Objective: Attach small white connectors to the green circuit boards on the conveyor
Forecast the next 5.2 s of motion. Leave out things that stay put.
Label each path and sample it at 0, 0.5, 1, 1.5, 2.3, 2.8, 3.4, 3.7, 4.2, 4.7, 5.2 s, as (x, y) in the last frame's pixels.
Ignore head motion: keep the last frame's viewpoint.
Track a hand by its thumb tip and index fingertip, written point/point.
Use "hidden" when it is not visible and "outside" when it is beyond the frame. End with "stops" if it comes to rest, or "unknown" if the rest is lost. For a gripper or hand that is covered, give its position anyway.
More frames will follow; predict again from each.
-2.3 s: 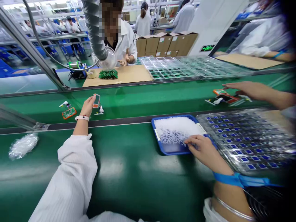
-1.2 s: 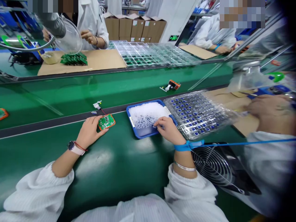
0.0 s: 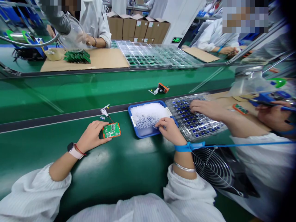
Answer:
green circuit board in orange housing: (111, 130) (111, 130) (108, 140) (98, 143) (100, 142) (101, 141) (93, 145) (96, 145) (90, 143) (58, 91) outside
green circuit board in orange housing: (163, 88) (163, 88) (163, 88) (163, 88) (163, 88) (163, 88) (163, 88) (163, 88) (163, 88) (163, 88) (91, 97)
left hand: (111, 139)/(110, 124) (111, 139)/(110, 124) (112, 146)/(111, 131) (114, 133)/(115, 135) (114, 135)/(114, 133) (114, 136)/(115, 133) (115, 134)/(116, 135) (114, 133)/(115, 136) (112, 143)/(112, 126) (73, 94)/(64, 86) (101, 100)/(97, 107)
right hand: (160, 126)/(155, 128) (159, 126)/(158, 128) (156, 124)/(156, 127) (116, 132)/(116, 135) (158, 125)/(158, 128) (158, 127)/(159, 131) (117, 133)/(117, 136) (117, 133)/(117, 137) (122, 127)/(121, 130) (120, 129)/(119, 131) (119, 131)/(118, 133)

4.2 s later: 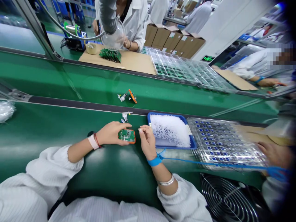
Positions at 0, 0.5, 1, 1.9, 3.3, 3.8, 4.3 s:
green circuit board in orange housing: (127, 136) (100, 81) (58, 85) stops
green circuit board in orange housing: (132, 96) (132, 96) (121, 92) (142, 132) (130, 140) (135, 140) (136, 138)
left hand: (128, 141)/(131, 126) (103, 86)/(96, 77) (125, 98)/(118, 103) (127, 131)/(126, 125) (129, 132)/(129, 135) (129, 134)/(130, 133) (130, 134)/(131, 133)
right hand: (141, 130)/(138, 132) (138, 130)/(136, 132) (136, 132)/(134, 134) (173, 139)/(173, 142) (133, 134)/(132, 137) (174, 139)/(174, 142) (171, 140)/(174, 145)

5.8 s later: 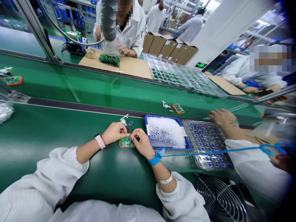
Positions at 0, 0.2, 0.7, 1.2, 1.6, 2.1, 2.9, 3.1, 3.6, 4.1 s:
green circuit board in orange housing: (127, 142) (130, 142) (136, 84) (121, 96) stops
green circuit board in orange housing: (178, 109) (178, 109) (178, 109) (178, 109) (178, 109) (178, 109) (146, 101) (142, 100) (156, 125) (139, 139)
left hand: (128, 135)/(126, 135) (128, 149)/(131, 132) (127, 96)/(120, 82) (119, 100)/(117, 94) (148, 108)/(146, 107) (149, 107)/(146, 107) (128, 105)/(123, 95) (125, 104)/(121, 95) (127, 131)/(128, 118) (131, 135)/(132, 136)
right hand: (133, 136)/(132, 139) (139, 135)/(137, 137) (150, 132)/(149, 134) (149, 132)/(148, 134) (154, 130)/(153, 133) (155, 130)/(153, 133) (168, 140)/(168, 143) (168, 140)/(168, 143) (169, 139)/(168, 142) (134, 136)/(133, 138)

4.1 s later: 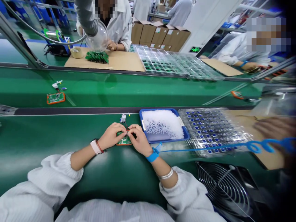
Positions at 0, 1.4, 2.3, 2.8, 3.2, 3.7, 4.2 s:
green circuit board in orange housing: (124, 139) (123, 137) (116, 140) (117, 140) (125, 130) (99, 92) (40, 94)
left hand: (126, 133)/(127, 134) (125, 134)/(126, 133) (124, 133)/(125, 136) (124, 135)/(124, 131) (127, 133)/(125, 120) (103, 96)/(95, 85) (105, 100)/(102, 93)
right hand: (129, 134)/(128, 136) (165, 133)/(166, 137) (128, 134)/(127, 137) (131, 132)/(129, 135) (170, 128)/(172, 129) (164, 128)/(165, 129) (166, 126)/(166, 129)

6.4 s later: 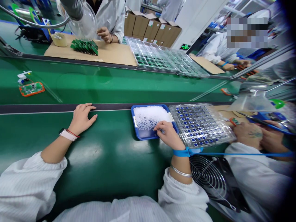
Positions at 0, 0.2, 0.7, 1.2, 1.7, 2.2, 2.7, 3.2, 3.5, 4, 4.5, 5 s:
right hand: (158, 130)/(154, 132) (156, 131)/(157, 133) (155, 134)/(157, 138) (156, 129)/(156, 132) (157, 128)/(156, 130) (156, 129)/(154, 130) (157, 129)/(154, 129) (157, 128)/(154, 128) (159, 123)/(158, 123) (154, 122)/(154, 124) (157, 121)/(156, 124) (152, 129)/(153, 132)

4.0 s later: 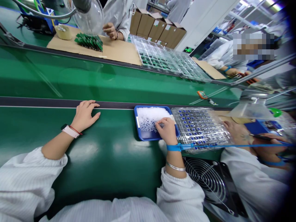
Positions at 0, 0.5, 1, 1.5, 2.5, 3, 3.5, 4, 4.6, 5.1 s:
right hand: (156, 123)/(156, 125) (159, 122)/(158, 125) (154, 130)/(155, 133) (157, 132)/(156, 134) (161, 127)/(159, 128) (165, 125)/(165, 127) (161, 127)/(161, 130) (161, 130)/(160, 133) (162, 131)/(160, 132) (163, 127)/(161, 129)

